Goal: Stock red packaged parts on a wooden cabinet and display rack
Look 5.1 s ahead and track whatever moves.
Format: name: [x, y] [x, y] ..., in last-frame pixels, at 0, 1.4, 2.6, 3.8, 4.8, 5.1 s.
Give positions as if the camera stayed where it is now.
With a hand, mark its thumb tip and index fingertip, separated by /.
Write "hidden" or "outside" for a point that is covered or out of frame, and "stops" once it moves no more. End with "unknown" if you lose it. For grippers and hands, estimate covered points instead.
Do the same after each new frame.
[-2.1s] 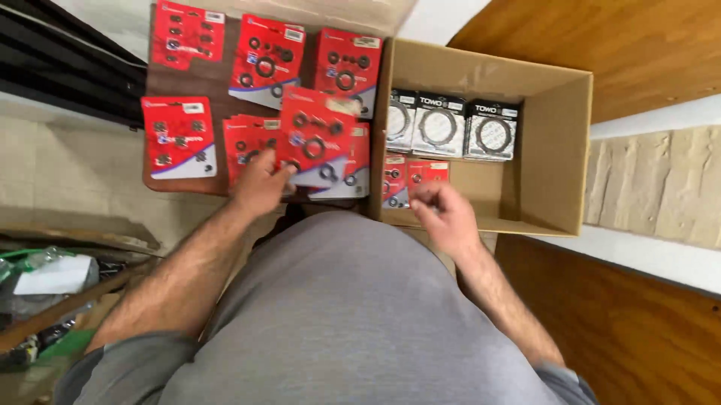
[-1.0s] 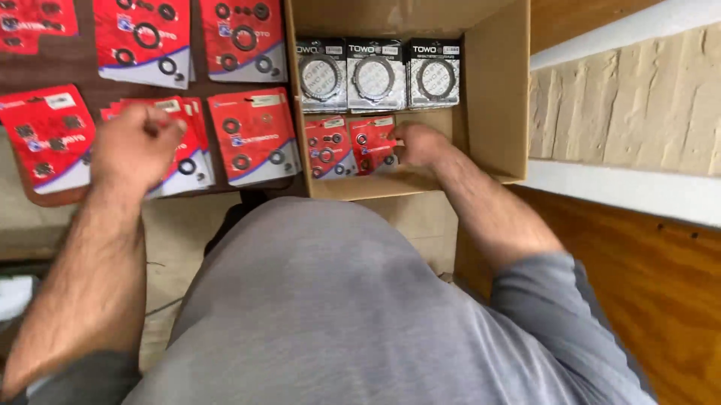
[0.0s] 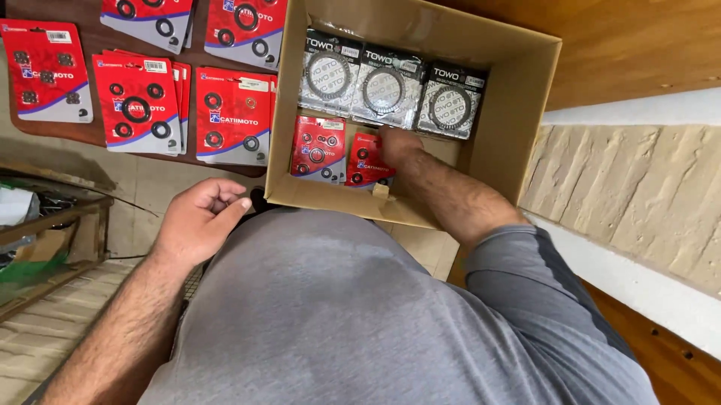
red blister pack of small seals: [370, 162] [235, 113] stops
red blister pack of assorted seals: [319, 150] [319, 150] [324, 145] [241, 8] [242, 14] [242, 14]
left hand: [243, 203]/[242, 191] [213, 121]/[206, 102] [217, 189]/[215, 166] [229, 38]/[223, 39] [247, 193]/[247, 177] [244, 204]/[244, 188]
right hand: [379, 152]/[384, 141] [338, 193]/[343, 180] [352, 131]/[359, 126] [333, 209]/[340, 196] [337, 151]/[335, 136] [330, 156]/[332, 138]

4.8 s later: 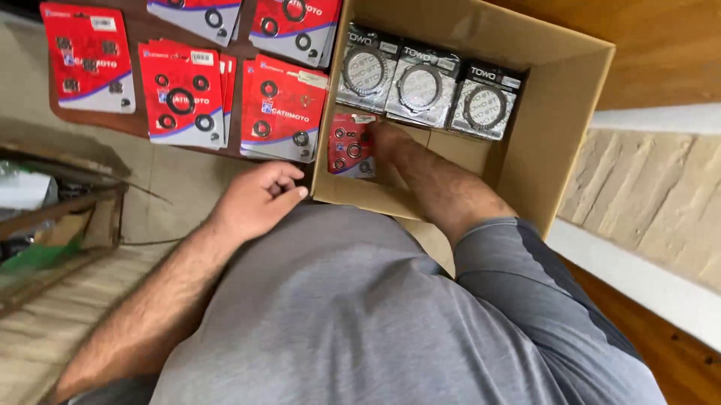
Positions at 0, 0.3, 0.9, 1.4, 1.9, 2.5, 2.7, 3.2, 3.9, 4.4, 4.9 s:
red blister pack of assorted seals: [353, 145] [354, 151] [366, 151] [389, 137] [123, 160] outside outside outside stops
red blister pack of valve seals: [89, 58] [89, 58] [89, 58] [89, 58] [89, 58] [89, 58] [89, 58] [89, 58] [89, 58] [99, 42] [49, 34]
left hand: [300, 194]/[300, 178] [297, 206]/[296, 189] [310, 199]/[311, 181] [271, 185]/[276, 168] [138, 159]/[151, 149] [134, 8]/[144, 5] outside [78, 39]/[93, 39] [46, 21]/[53, 9] [67, 3]/[67, 5] [46, 64]/[26, 37]
right hand: [368, 149]/[366, 133] [365, 155]/[366, 137] [379, 148]/[383, 125] [430, 127]/[427, 121] [246, 144]/[242, 130] [222, 192]/[226, 178] [211, 184]/[215, 169] [179, 168]/[187, 164] [157, 266]/[164, 265] [116, 284]/[122, 280] [105, 293]/[111, 288]

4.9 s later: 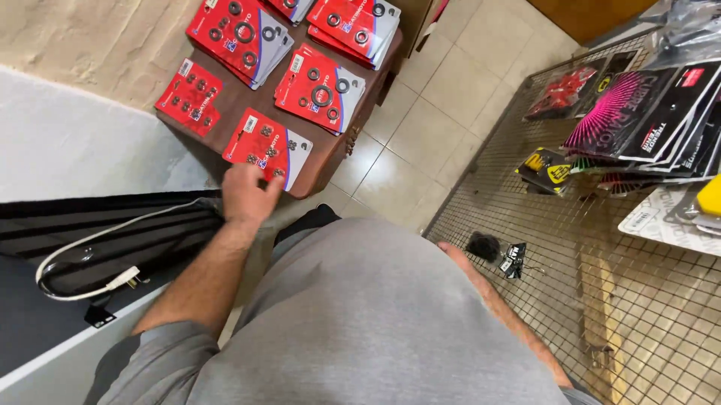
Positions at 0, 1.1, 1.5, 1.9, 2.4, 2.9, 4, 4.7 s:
red blister pack of five seals: [320, 90] [320, 90] [318, 77] [306, 79] [416, 158] [557, 364] [653, 402] outside
red blister pack of valve seals: [268, 149] [256, 137] stops
left hand: [280, 180]/[262, 177] [278, 97]/[279, 106] [277, 85]/[276, 93] [264, 85]/[258, 85] [387, 114]/[393, 115] [554, 310]/[564, 314] [674, 380]/[675, 380] [458, 196]/[459, 190]
right hand: [453, 267]/[449, 265] [393, 292]/[390, 290] [389, 239]/[386, 237] [406, 244]/[404, 243] [479, 252]/[509, 229] [532, 360]/[541, 351] outside [469, 324]/[468, 324]

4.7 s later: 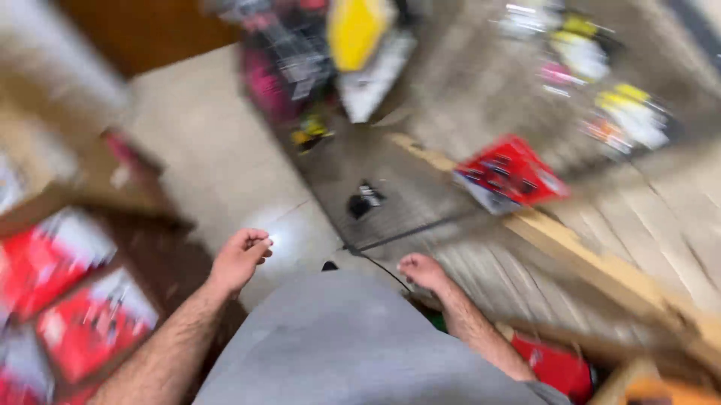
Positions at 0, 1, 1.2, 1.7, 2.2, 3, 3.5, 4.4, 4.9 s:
red blister pack of five seals: [97, 322] [85, 338] [87, 354] [200, 273] [393, 247] [458, 228] [503, 185] [511, 164] [511, 164]
left hand: [268, 243]/[266, 236] [143, 343]/[129, 352] [132, 359]/[130, 353] [197, 297]/[197, 287] [336, 242]/[343, 233] [408, 211]/[414, 208] [461, 170]/[466, 168] [249, 270]/[248, 264] [152, 349]/[146, 350]
right hand: [400, 268]/[402, 267] [158, 289]/[147, 269] [165, 296]/[161, 292] [285, 279]/[280, 269] [396, 275]/[396, 284] [445, 255]/[440, 260] [492, 215]/[487, 228] [349, 250]/[345, 244] [145, 301]/[119, 279]

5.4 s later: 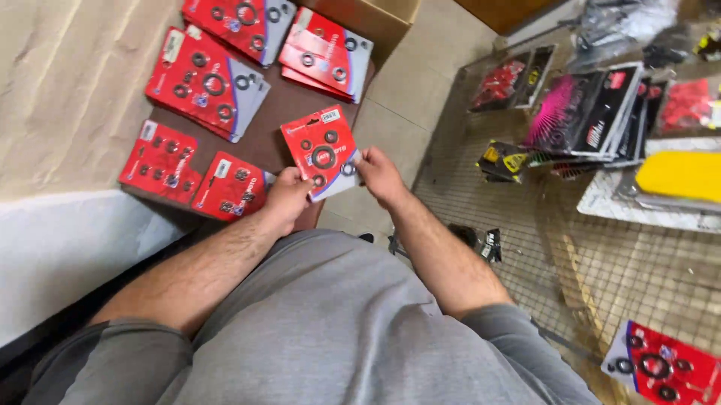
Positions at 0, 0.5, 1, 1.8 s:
red blister pack of five seals: [322, 152] [465, 237] [615, 361] [610, 344]
left hand: [315, 180]/[313, 173] [418, 225]/[422, 222] [485, 269]/[494, 265] [480, 235]/[482, 236]
right hand: [357, 159]/[357, 163] [461, 265]/[458, 264] [571, 373]/[554, 374] [564, 358]/[555, 351]

